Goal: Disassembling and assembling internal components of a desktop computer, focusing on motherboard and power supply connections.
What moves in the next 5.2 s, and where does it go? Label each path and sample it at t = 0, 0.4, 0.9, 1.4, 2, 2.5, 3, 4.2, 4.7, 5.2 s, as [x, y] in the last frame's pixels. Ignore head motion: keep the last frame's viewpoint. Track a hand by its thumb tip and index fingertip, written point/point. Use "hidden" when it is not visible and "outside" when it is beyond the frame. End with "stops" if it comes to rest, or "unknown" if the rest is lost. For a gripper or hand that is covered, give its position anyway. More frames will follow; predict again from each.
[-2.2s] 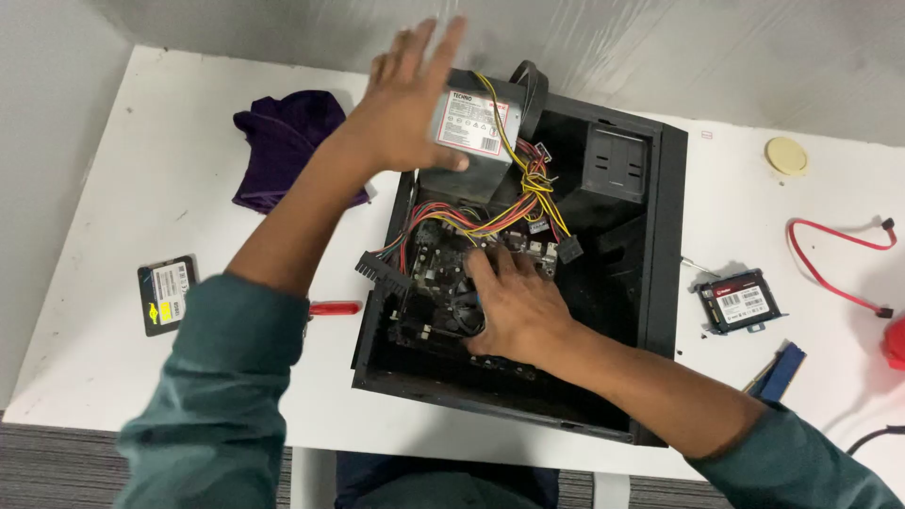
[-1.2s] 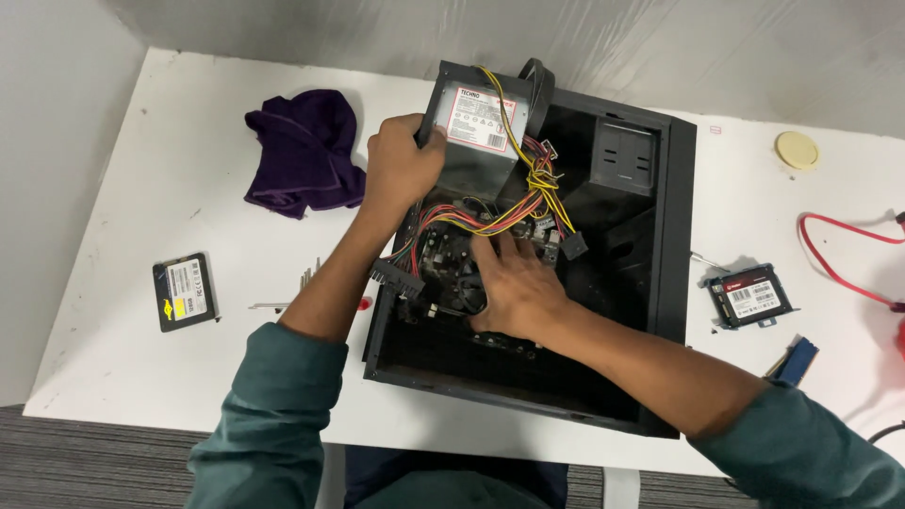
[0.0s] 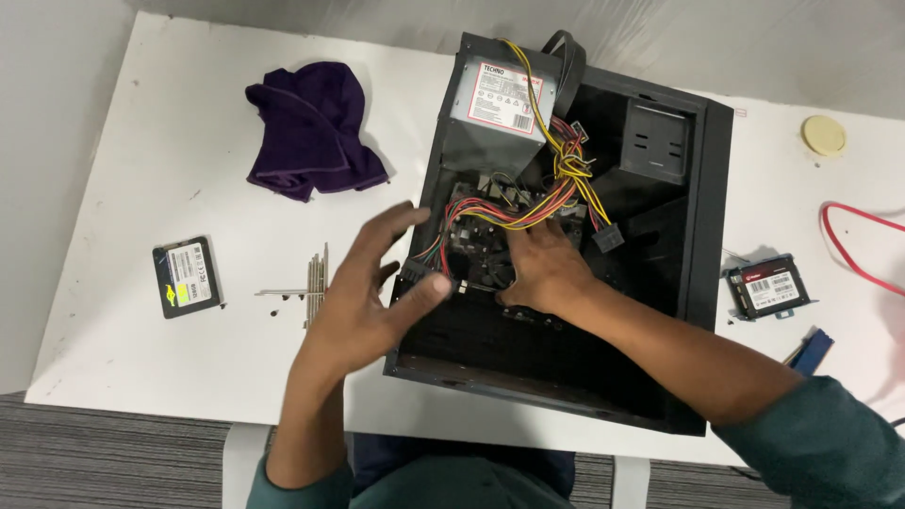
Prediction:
motherboard with CPU fan: [509, 252] [504, 247] [495, 247] [492, 243] [479, 237] [511, 266] [577, 302] [534, 383] [522, 330] [536, 325]
black computer case: [566, 247] [566, 247] [569, 247] [569, 242] [552, 228] [576, 289] stops
left hand: [445, 284]/[420, 215] [435, 324]/[417, 250] [413, 321]/[415, 252] [413, 320]/[388, 235] [366, 257]/[391, 256] [343, 256]/[357, 225] [360, 332]/[310, 257] [448, 295]/[528, 312] [432, 342]/[535, 321] [459, 343]/[542, 310]
right hand: [502, 305]/[504, 210] [498, 301]/[498, 208] [492, 300]/[484, 208] [486, 296]/[482, 206] [476, 295]/[471, 194] [523, 321]/[524, 233] [601, 342]/[569, 240] [686, 422]/[579, 425] [576, 426]/[592, 229] [561, 423]/[556, 229]

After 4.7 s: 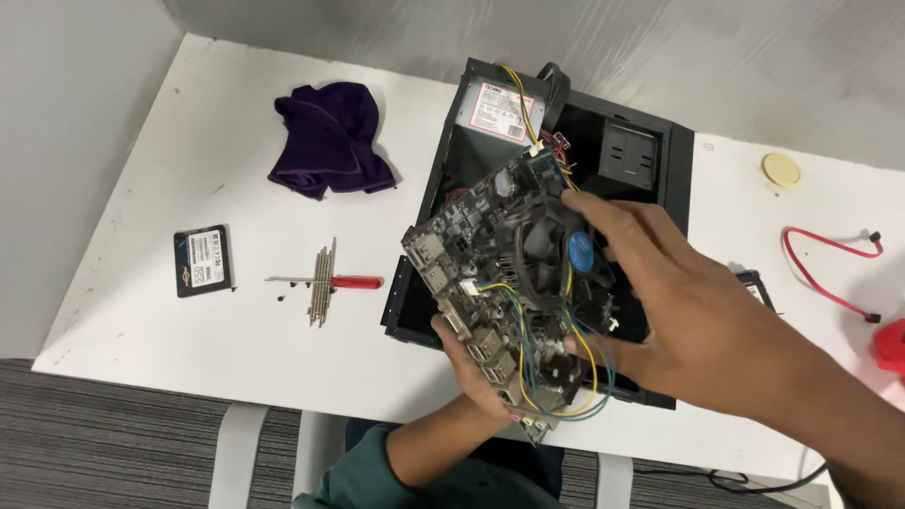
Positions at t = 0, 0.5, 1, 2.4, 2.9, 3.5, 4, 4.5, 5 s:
motherboard with CPU fan: [516, 290] [528, 288] [520, 276] [536, 289] hidden hidden [544, 289] [545, 292] [604, 296]
left hand: [435, 316]/[527, 295] [459, 318]/[532, 292] [438, 299]/[523, 256] unknown
right hand: [563, 348]/[573, 191] [550, 342]/[545, 191] [550, 336]/[537, 184] [561, 337]/[571, 221] [584, 291]/[599, 246] [573, 326]/[590, 245] [556, 352]/[535, 208] [558, 346]/[537, 209] [614, 333]/[600, 196]

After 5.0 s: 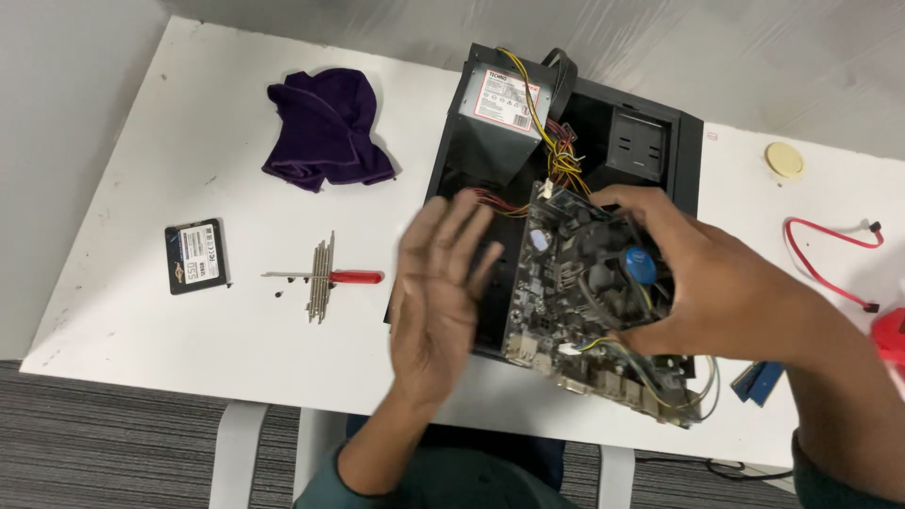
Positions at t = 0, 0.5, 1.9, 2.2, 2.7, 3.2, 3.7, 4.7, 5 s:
motherboard with CPU fan: [601, 300] [610, 304] [593, 290] [583, 300] [507, 269] [493, 272] [494, 273] [502, 293] [498, 293]
multicolored power supply cable bundle: [560, 167] [560, 167] [539, 76] [554, 66] [507, 136] [499, 178] [489, 183] [494, 183] [499, 180]
left hand: [390, 270]/[444, 201] [463, 254]/[451, 216] outside outside [465, 75]/[484, 64] [452, 154]/[467, 116] [436, 171]/[442, 123] [445, 181]/[456, 137] [445, 181]/[457, 138]
right hand: [611, 338]/[598, 198] [612, 336]/[609, 211] [595, 337]/[607, 208] [593, 335]/[589, 218] [513, 293]/[512, 212] [502, 291]/[494, 219] [507, 301]/[481, 232] [525, 294]/[480, 270] [526, 300]/[478, 267]

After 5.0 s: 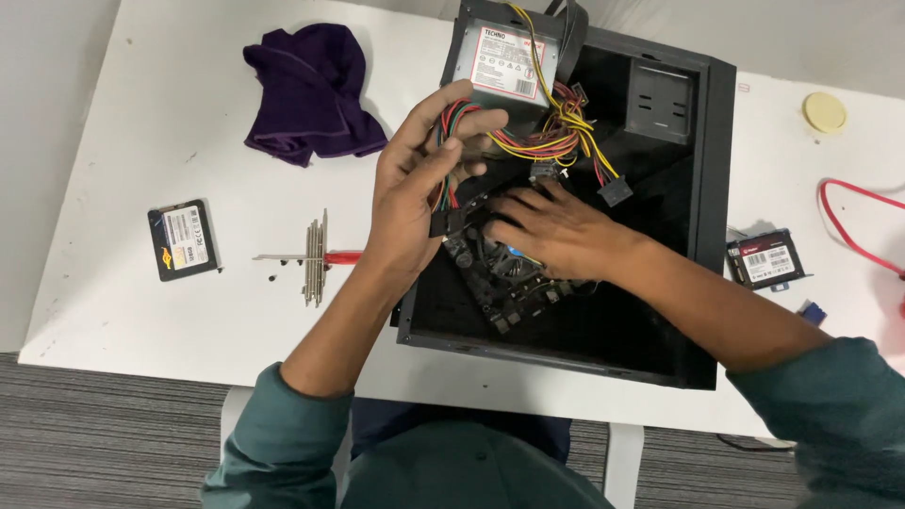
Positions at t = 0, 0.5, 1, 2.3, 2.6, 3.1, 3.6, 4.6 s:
motherboard with CPU fan: [515, 257] [514, 240] [521, 237] [511, 231] [509, 232] [511, 230] [507, 230] [479, 228]
right hand: [544, 265]/[492, 231] [529, 269]/[506, 189] [500, 242]/[552, 149] [547, 261]/[514, 165] [537, 260]/[507, 168] [521, 255]/[477, 184] [519, 257]/[477, 186] [492, 258]/[467, 180]

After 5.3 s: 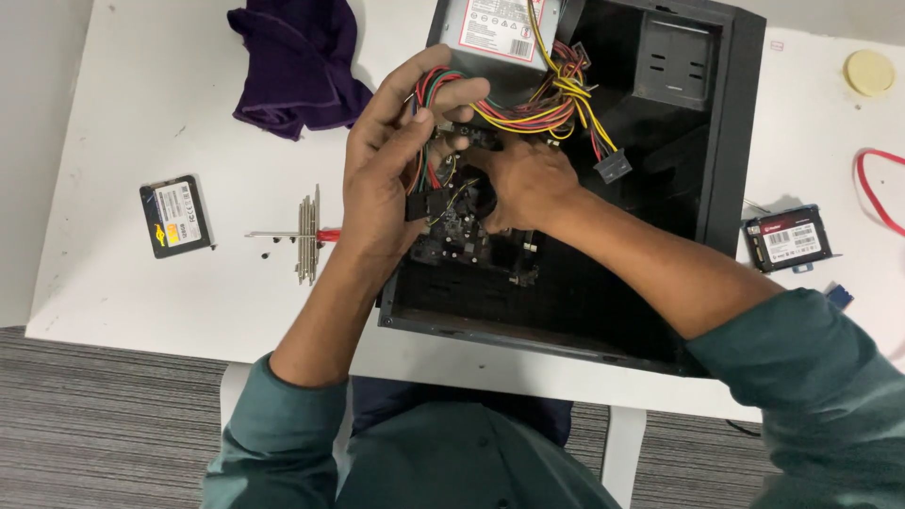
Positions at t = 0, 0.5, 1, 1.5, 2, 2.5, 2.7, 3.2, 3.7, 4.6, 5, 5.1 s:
multicolored power supply cable bundle: [509, 120] [508, 122] [511, 122] [508, 124] [513, 123] [509, 130] [577, 145] stops
black computer case: [571, 177] [571, 177] [571, 177] [571, 177] [571, 177] [571, 177] [571, 177] [582, 171] [581, 171] [581, 168] [600, 160] [600, 160]
left hand: [429, 111]/[444, 51] [429, 113]/[444, 53] [429, 113]/[445, 56] [428, 117]/[444, 57] [427, 109]/[444, 54] [390, 121]/[409, 98] [352, 145]/[370, 130] [398, 264]/[410, 213] [407, 272]/[419, 218] [360, 254]/[390, 235] [473, 287]/[479, 266] [511, 271]/[525, 256]
right hand: [494, 234]/[465, 161] [490, 238]/[468, 157] [532, 235]/[487, 140] [529, 231]/[484, 138] [517, 219]/[496, 127] [497, 207]/[538, 166] [488, 220]/[528, 185] [499, 239]/[514, 181] [521, 199]/[531, 213] [538, 176]/[551, 152] [530, 164]/[547, 148] [527, 163]/[545, 151]

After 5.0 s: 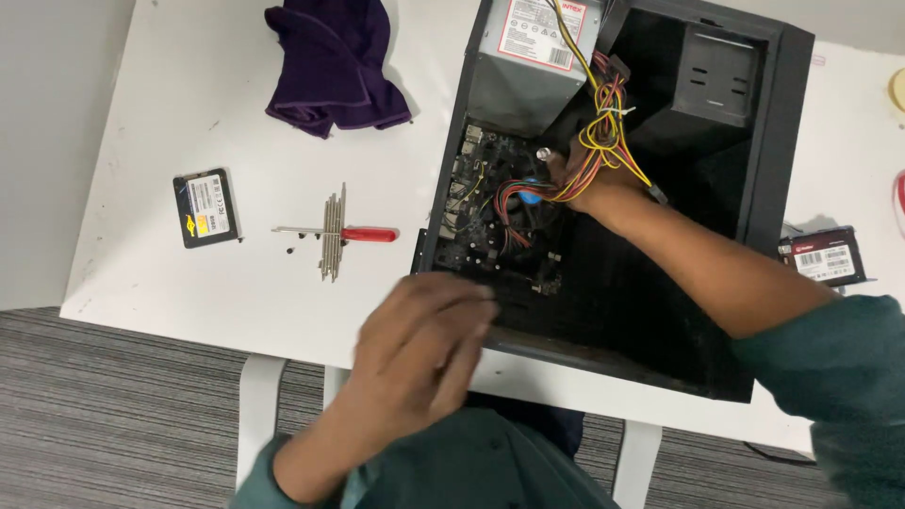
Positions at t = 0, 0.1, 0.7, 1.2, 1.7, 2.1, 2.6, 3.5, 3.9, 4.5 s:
black computer case: [611, 188] [611, 188] [611, 188] [611, 188] [611, 188] [611, 188] [609, 200] stops
left hand: [469, 319]/[475, 300] [512, 299]/[526, 285] [511, 303]/[508, 301] [521, 313]/[515, 315] [518, 294]/[522, 292] [390, 135]/[402, 130] [438, 167]/[461, 158] [440, 165]/[452, 158] [451, 175]/[452, 173] [449, 178]/[447, 175]
right hand: [547, 177]/[565, 161] [543, 176]/[563, 163] [537, 178]/[552, 155] [533, 186]/[545, 148] [542, 171]/[556, 127] [552, 195]/[570, 183] [538, 198]/[565, 199] [542, 195]/[576, 180] [537, 199]/[571, 190] [539, 199]/[576, 192]

